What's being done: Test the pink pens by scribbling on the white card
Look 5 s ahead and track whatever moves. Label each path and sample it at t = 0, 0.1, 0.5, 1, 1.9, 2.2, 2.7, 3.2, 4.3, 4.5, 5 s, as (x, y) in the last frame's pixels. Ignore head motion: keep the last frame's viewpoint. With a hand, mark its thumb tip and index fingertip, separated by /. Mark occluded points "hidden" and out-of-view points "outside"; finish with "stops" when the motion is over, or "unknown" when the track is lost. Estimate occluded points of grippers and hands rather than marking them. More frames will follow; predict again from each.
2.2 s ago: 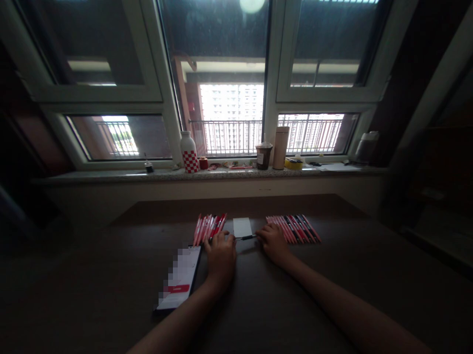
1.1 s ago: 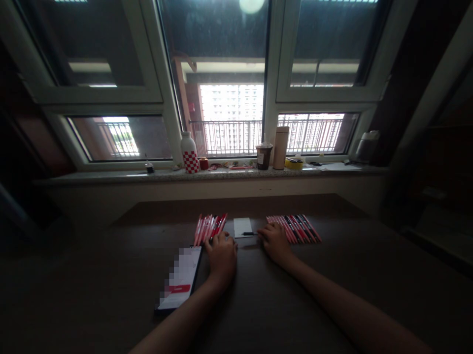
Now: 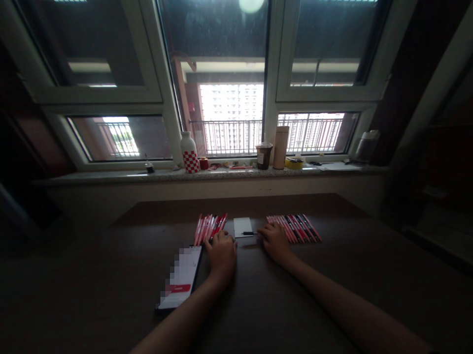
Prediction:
clear pen barrel: (254, 233) (254, 233) (253, 235) (252, 237) (253, 236) (255, 234) (261, 230) (265, 228) (261, 228) stops
right hand: (260, 234)/(256, 233) (260, 235)/(256, 233) (260, 236)/(255, 234) (258, 237)/(253, 235) (260, 236)/(254, 235) (263, 235)/(256, 233) (269, 232)/(263, 230) (270, 230)/(267, 228) (265, 231)/(264, 230) stops

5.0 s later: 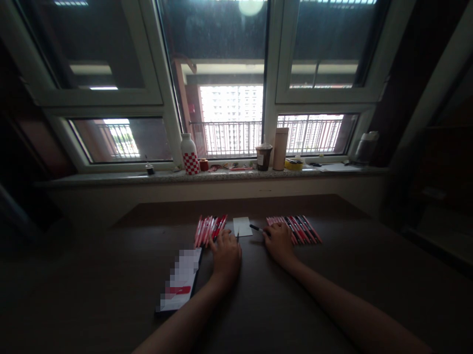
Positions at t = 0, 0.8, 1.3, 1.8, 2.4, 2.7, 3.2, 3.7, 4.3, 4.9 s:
clear pen barrel: (261, 230) (260, 231) (260, 231) (257, 233) (255, 240) (254, 238) (252, 239) (250, 238) (252, 237) (254, 235)
right hand: (265, 233)/(263, 232) (264, 234)/(262, 232) (263, 234)/(262, 233) (261, 235)/(259, 234) (261, 242)/(258, 239) (260, 240)/(256, 236) (258, 241)/(255, 237) (261, 240)/(256, 237) stops

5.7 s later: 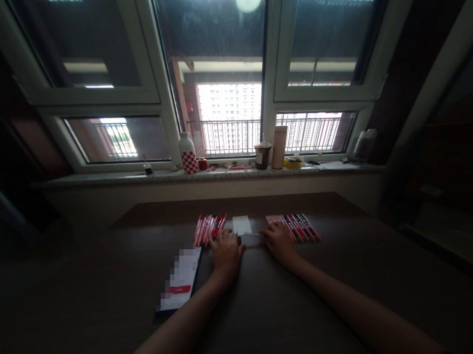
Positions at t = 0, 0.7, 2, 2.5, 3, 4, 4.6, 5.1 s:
left hand: (243, 244)/(237, 238) (245, 243)/(243, 231) (241, 243)/(245, 245) (244, 242)/(246, 236) (244, 241)/(246, 240) (246, 242)/(246, 235) (245, 242)/(246, 240) (246, 243)/(246, 235)

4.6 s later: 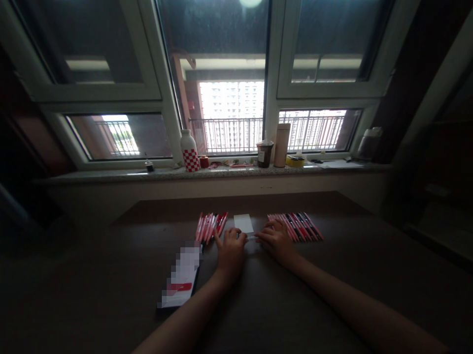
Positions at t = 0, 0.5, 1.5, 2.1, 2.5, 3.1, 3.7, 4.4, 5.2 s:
left hand: (246, 241)/(247, 238) (247, 241)/(248, 233) (247, 240)/(245, 229) (243, 239)/(244, 238) (243, 239)/(243, 239) (243, 240)/(245, 240) (241, 238)/(242, 235) (249, 245)/(250, 242) (248, 244)/(250, 247)

